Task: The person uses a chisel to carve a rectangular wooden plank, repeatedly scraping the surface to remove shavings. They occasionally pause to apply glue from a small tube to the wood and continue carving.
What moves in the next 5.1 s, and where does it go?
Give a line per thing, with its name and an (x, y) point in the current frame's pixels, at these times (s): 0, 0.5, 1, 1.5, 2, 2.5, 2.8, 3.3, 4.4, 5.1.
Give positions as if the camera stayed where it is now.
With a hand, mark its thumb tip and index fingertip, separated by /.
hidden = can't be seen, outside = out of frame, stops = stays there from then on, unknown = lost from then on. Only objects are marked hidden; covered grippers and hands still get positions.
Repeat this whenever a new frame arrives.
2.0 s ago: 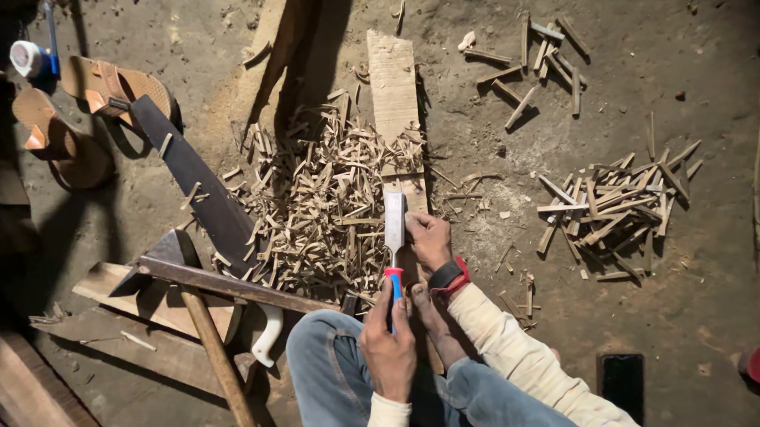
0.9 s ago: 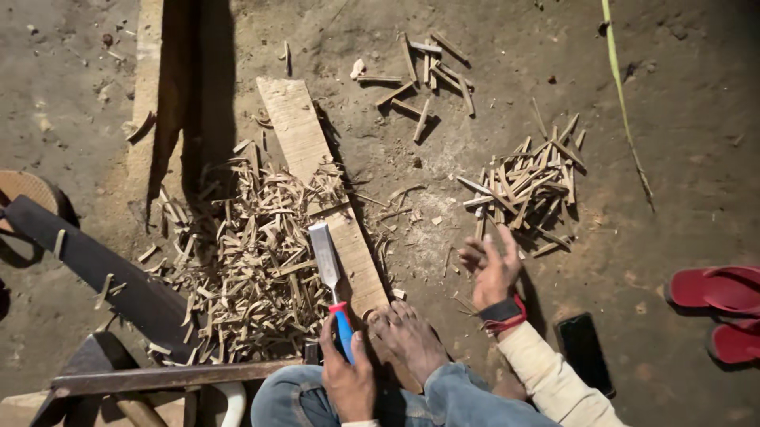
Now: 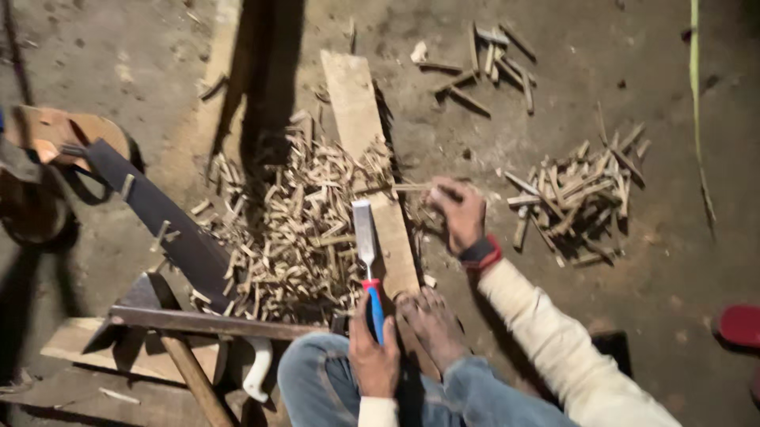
chisel with blue and red handle: (369, 274) (372, 265) (375, 265) (384, 275) (393, 287) (388, 285) (387, 285) (386, 279) (387, 268) (380, 225)
small wooden peg: (417, 187) (389, 199) (390, 195) (385, 194) (381, 192) (378, 191) (378, 190) (377, 187) (379, 186) (377, 181)
left hand: (385, 319)/(362, 295) (387, 309)/(363, 284) (391, 309)/(371, 285) (404, 321)/(379, 295) (405, 335)/(387, 313) (399, 332)/(382, 309) (397, 331)/(380, 310) (395, 322)/(379, 302) (399, 310)/(384, 290) (399, 264)/(383, 246)
right hand: (433, 192)/(433, 182) (395, 212)/(396, 211) (402, 210)/(402, 206) (394, 215)/(396, 205) (393, 214)/(394, 196) (388, 212)/(391, 193) (387, 212)/(389, 195) (388, 208)/(395, 189) (385, 206)/(383, 196) (382, 201)/(378, 189)

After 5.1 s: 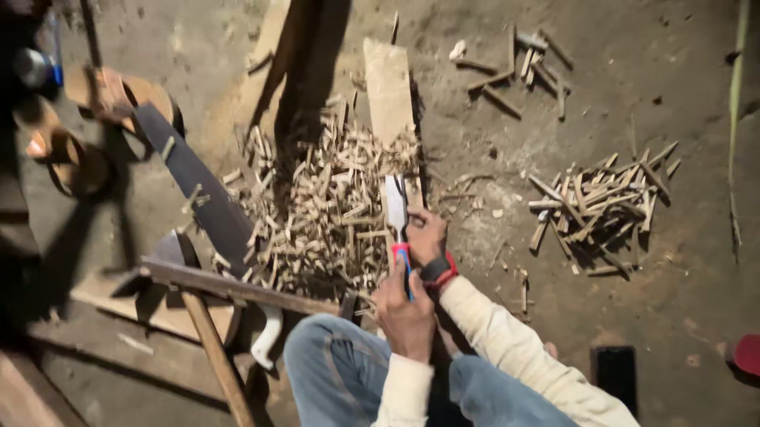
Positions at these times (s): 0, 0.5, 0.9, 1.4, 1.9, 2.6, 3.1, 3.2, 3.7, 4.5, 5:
chisel with blue and red handle: (399, 237) (392, 256) (389, 255) (389, 249) (389, 249) (392, 241) (385, 268) (387, 268) (397, 287) (364, 265) (389, 276)
left hand: (412, 278)/(399, 258) (404, 293)/(391, 274) (397, 289)/(384, 270) (401, 288)/(388, 269) (399, 289)/(388, 269) (393, 278)/(385, 259) (390, 311)/(377, 287) (393, 309)/(380, 286) (406, 329)/(394, 307) (373, 308)/(357, 286) (398, 322)/(384, 297)

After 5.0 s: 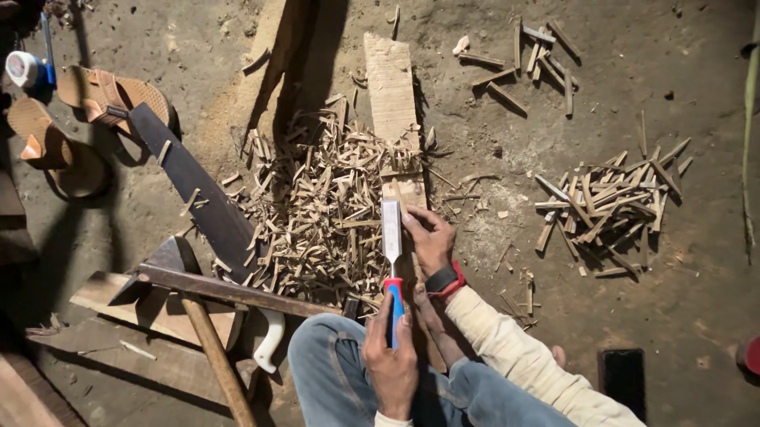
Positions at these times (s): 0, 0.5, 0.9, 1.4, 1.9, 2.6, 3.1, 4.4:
chisel with blue and red handle: (393, 272) (397, 269) (400, 262) (402, 258) (398, 236) (393, 277) (398, 288) (400, 260)
left hand: (403, 318)/(388, 293) (408, 316)/(392, 290) (408, 306)/(395, 282) (410, 295)/(399, 276) (407, 273)/(395, 255) (399, 319)/(387, 297) (402, 333)/(393, 311) (404, 295)/(396, 278)

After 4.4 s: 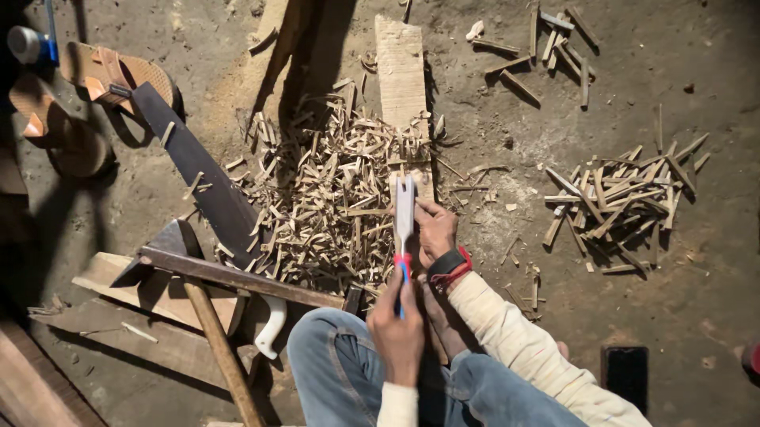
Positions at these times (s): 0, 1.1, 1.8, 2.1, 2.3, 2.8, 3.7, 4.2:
chisel with blue and red handle: (404, 248) (384, 270) (398, 271) (399, 271) (400, 271) (404, 270) stops
small wooden peg: (404, 183) (408, 194) (585, 182) stops
small wooden peg: (520, 88) (520, 88) (520, 88) (520, 88) (521, 85) (453, 165) (442, 192) (450, 207)
left hand: (406, 283)/(398, 266) (388, 311)/(376, 290) (408, 312)/(393, 290) (411, 310)/(395, 289) (412, 310)/(396, 291) (415, 311)/(399, 290) (419, 310)/(402, 290) (422, 318)/(408, 293)
right hand: (410, 204)/(406, 197) (414, 210)/(413, 204) (558, 225)/(559, 216) (528, 99)/(534, 82) (513, 88)/(512, 68) (461, 160)/(462, 134) (450, 185)/(448, 162) (447, 226)/(451, 194)

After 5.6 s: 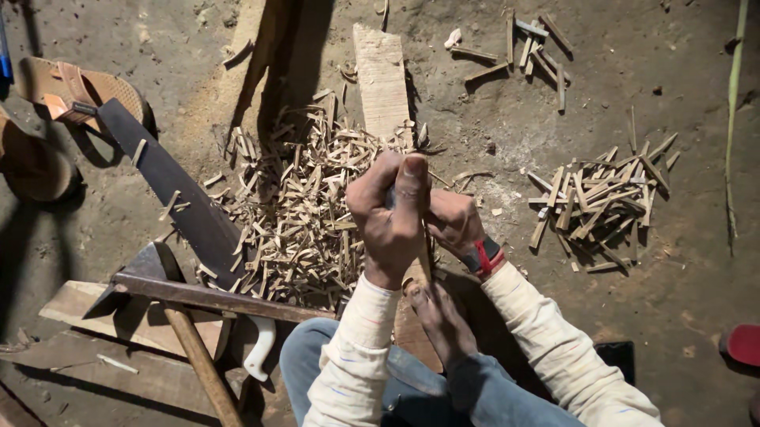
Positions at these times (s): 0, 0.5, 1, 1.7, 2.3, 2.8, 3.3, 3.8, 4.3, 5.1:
chisel with blue and red handle: (391, 198) (377, 220) (397, 221) (382, 259) (370, 273) (378, 284) (380, 285) (379, 285) (381, 286) (379, 255)
small wooden peg: hidden hidden hidden (422, 200) (425, 192) (414, 227) (412, 212) (411, 205) (409, 205) (416, 194)
left hand: (410, 160)/(417, 189) (397, 185)/(410, 206) (422, 190)/(428, 196) (380, 314)/(372, 280) (389, 317)/(369, 292) (397, 328)/(374, 302) (399, 328)/(376, 302) (399, 329)/(375, 302) (400, 328)/(376, 302) (401, 295)/(363, 267)
right hand: (419, 212)/(423, 209) (418, 215)/(415, 198) (420, 221)/(420, 205) (434, 206)/(437, 192) (437, 206)/(435, 193) (415, 225)/(413, 215) (419, 202)/(408, 188) (429, 212)/(429, 206) (418, 199)/(419, 185) (418, 201)/(416, 190)

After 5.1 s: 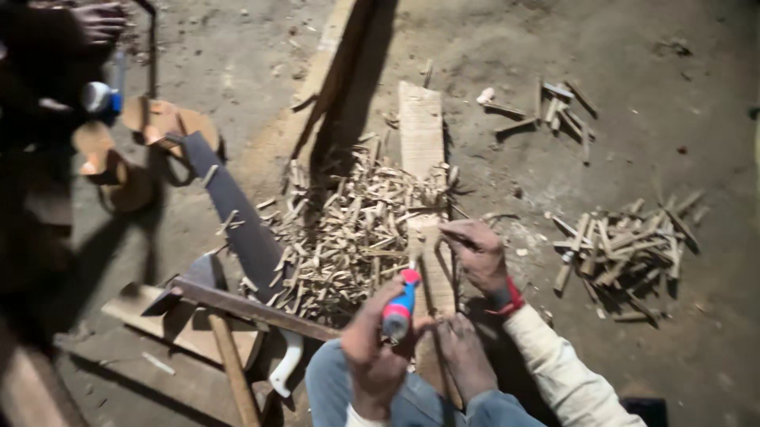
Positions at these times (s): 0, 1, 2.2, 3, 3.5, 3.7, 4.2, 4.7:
chisel with blue and red handle: (408, 281) (404, 215) (429, 236) (430, 256) (414, 313) (420, 324) (369, 316) (379, 315)
small wooden peg: (445, 231) hidden hidden hidden (438, 215) (437, 220) (435, 221) (414, 216)
left hand: (427, 321)/(394, 290) (454, 206)/(428, 198) (474, 231)/(448, 218) (473, 248)/(448, 233) (430, 396)/(402, 328) (420, 371)/(405, 335) (387, 368)/(360, 337) (398, 365)/(373, 336)
right hand: (447, 238)/(445, 227) (441, 257)/(440, 243) (445, 263)/(444, 246) (445, 255)/(448, 239) (439, 231)/(449, 195) (439, 240)/(447, 206) (439, 247)/(439, 230) (433, 230)/(431, 220)

